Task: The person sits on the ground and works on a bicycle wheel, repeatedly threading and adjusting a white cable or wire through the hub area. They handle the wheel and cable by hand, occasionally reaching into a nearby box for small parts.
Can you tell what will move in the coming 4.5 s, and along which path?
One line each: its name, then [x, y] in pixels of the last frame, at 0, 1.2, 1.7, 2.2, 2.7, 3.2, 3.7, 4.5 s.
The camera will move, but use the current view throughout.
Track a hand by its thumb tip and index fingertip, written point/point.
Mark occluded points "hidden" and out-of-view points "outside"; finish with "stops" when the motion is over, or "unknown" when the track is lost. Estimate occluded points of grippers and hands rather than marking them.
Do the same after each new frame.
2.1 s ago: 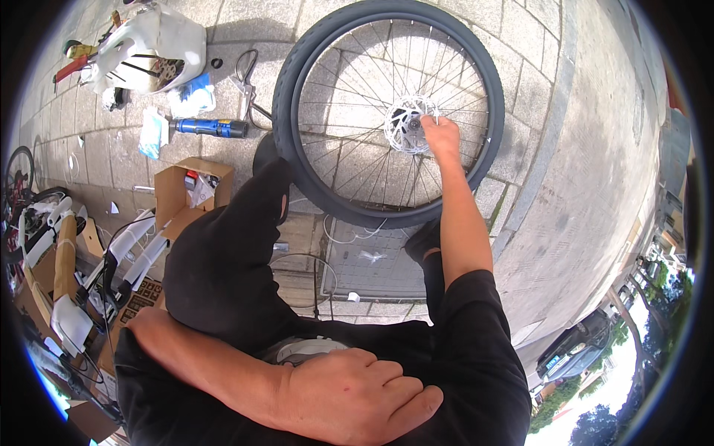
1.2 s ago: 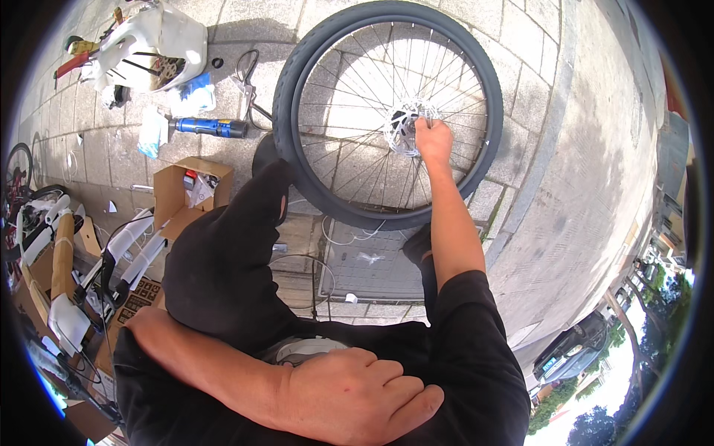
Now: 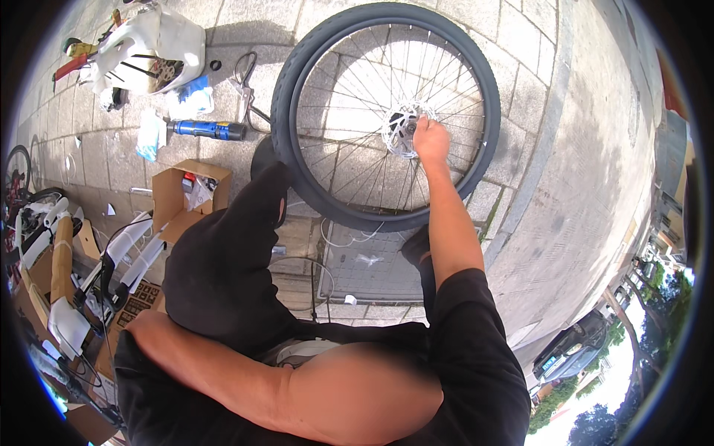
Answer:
small silver hex key: [426, 124] hidden [473, 138] [474, 163] [474, 194] [473, 231] [441, 231] [413, 146]
handful of small silver bolts: hidden hidden hidden hidden hidden [426, 225] [409, 228] hidden
left hand: [403, 417]/[430, 392] [427, 383]/[431, 382] [448, 269]/[434, 284] [419, 181]/[432, 196] [436, 184]/[444, 208] [451, 186]/[458, 202] [435, 198]/[440, 209] [466, 303]/[444, 336]
right hand: [422, 117]/[426, 127] [400, 121]/[408, 115] [478, 157]/[463, 145] [391, 252]/[398, 237] [412, 246]/[420, 233] [475, 241]/[469, 217] [448, 241]/[452, 218] [408, 143]/[411, 141]

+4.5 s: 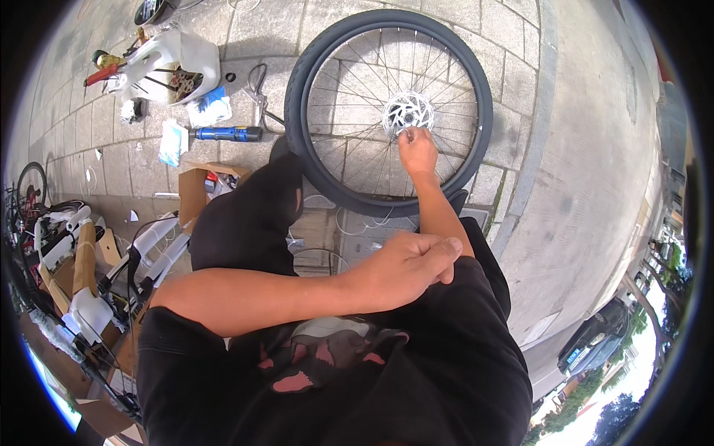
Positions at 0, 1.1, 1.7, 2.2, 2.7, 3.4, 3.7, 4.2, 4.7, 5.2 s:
left hand: [458, 245]/[443, 282] [460, 251]/[437, 292] [460, 241]/[444, 264] [470, 234]/[453, 263] [469, 238]/[453, 265] [474, 239]/[455, 267] [470, 229]/[448, 258] [468, 241]/[446, 275] [466, 253]/[443, 289] [467, 254]/[441, 289]

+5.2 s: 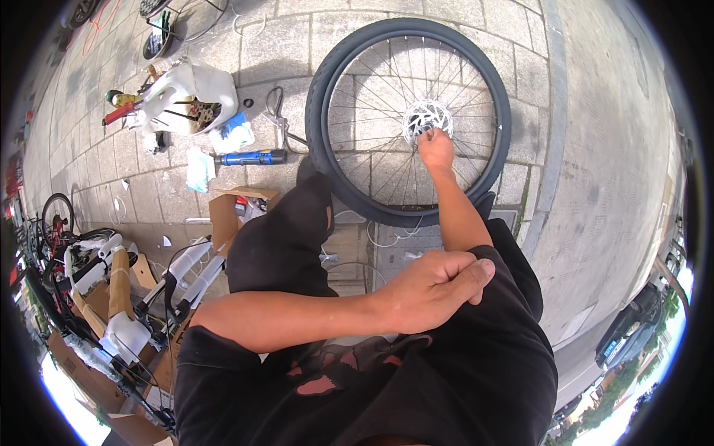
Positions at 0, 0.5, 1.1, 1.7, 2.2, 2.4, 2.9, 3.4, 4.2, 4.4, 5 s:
left hand: [492, 265]/[470, 300] [491, 264]/[472, 302] [490, 266]/[468, 300] [492, 267]/[471, 303] [491, 268]/[471, 304] [490, 269]/[471, 304] [489, 268]/[468, 303] [487, 271]/[467, 305] [489, 266]/[467, 302] [485, 262]/[466, 301] [463, 214]/[485, 248]

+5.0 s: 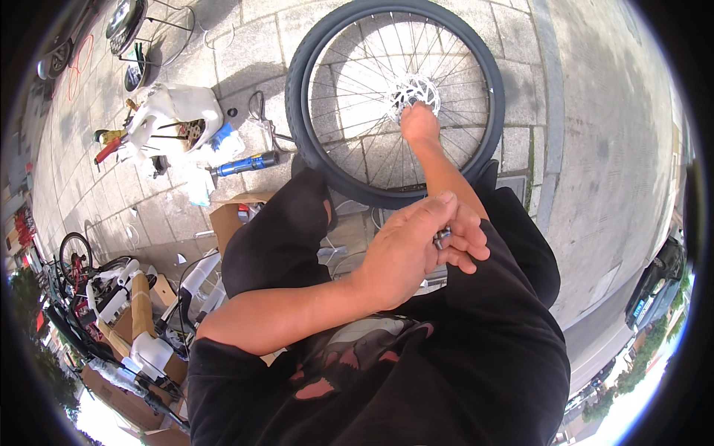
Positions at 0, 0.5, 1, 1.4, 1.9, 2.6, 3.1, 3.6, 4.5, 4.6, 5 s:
small silver hex key: hidden [480, 173] [452, 188] [506, 178] [489, 181] [450, 115] [434, 115] [429, 113] stops
handful of small silver bolts: [442, 237] [419, 174] [425, 201] hidden hidden hidden [452, 261] stops
small silver rotor bolt: hidden [426, 166] [450, 175] [469, 183] [457, 174] [436, 113] hidden hidden hidden hidden hidden
left hand: [443, 190]/[476, 224] [383, 113]/[445, 128] [426, 150]/[457, 167] [454, 168]/[470, 201] [445, 162]/[456, 192] [463, 191]/[473, 218] [460, 212]/[469, 241] stops
right hand: [406, 107]/[415, 111] [451, 154]/[440, 130] [449, 188]/[444, 176] [472, 185]/[473, 174] [460, 181]/[464, 168] [435, 116]/[438, 109] [424, 115]/[429, 109] [422, 111]/[425, 107] stops

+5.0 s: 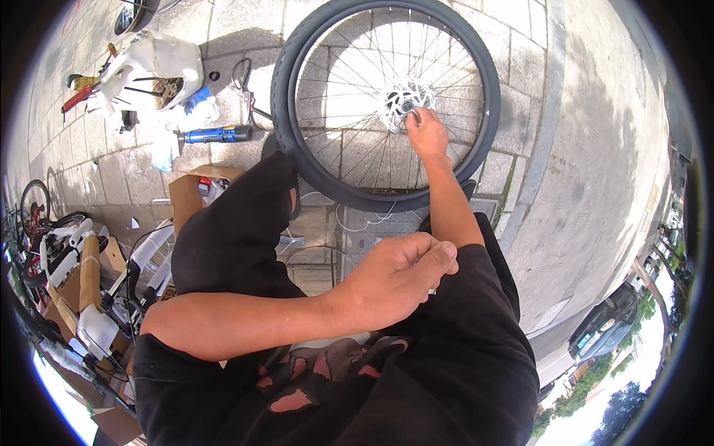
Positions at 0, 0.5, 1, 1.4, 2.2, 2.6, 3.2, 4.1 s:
small silver hex key: [416, 116] [418, 117] [413, 115] [485, 109] [450, 170] [494, 92] [415, 101] [410, 100]
handful of small silver bolts: [432, 291] [432, 291] [430, 291] [414, 198] hidden hidden hidden hidden
small silver rotor bolt: hidden hidden hidden [430, 183] [457, 108] [465, 84] hidden hidden
left hand: [450, 245]/[450, 275] [451, 247]/[448, 278] [444, 231]/[455, 259] [387, 116]/[460, 143] [421, 134]/[444, 133] [437, 160]/[455, 159] [454, 222]/[467, 231] unknown
right hand: [411, 115]/[415, 112] [412, 116]/[416, 112] [408, 111]/[415, 114] [476, 97]/[455, 98] [443, 158]/[439, 135] [464, 91]/[462, 81] [407, 102]/[412, 100] [404, 100]/[411, 100]

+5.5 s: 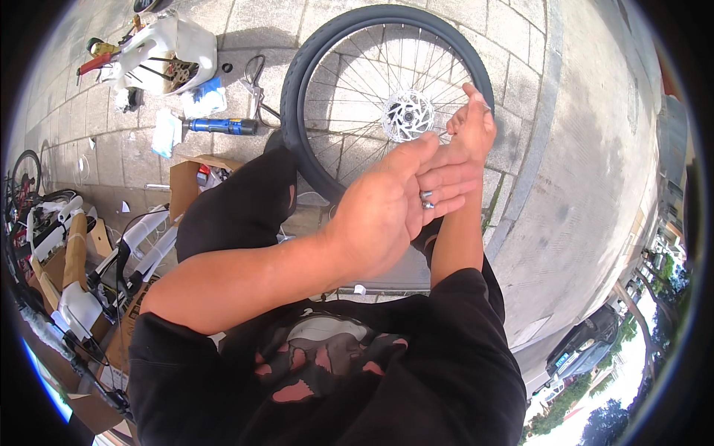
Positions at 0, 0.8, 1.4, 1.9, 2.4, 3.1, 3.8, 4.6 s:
small silver hex key: [486, 108] [439, 191] [526, 118] [509, 123] [428, 132] stops
handful of small silver bolts: [426, 200] [415, 190] hidden hidden hidden hidden hidden hidden
small silver rotor bolt: hidden hidden [484, 106] [476, 111] [420, 125] hidden hidden hidden
left hand: [430, 132]/[470, 158] [411, 80]/[445, 121] [482, 90]/[468, 128] [469, 128]/[465, 161] [456, 291]/[433, 281] [452, 296]/[435, 281] [454, 292]/[436, 280] [456, 291]/[438, 278]
right hand: [477, 98]/[463, 92] [432, 173]/[423, 156] [479, 111]/[473, 93] [472, 116]/[471, 108] [422, 130]/[425, 125] [418, 125]/[422, 124] stops

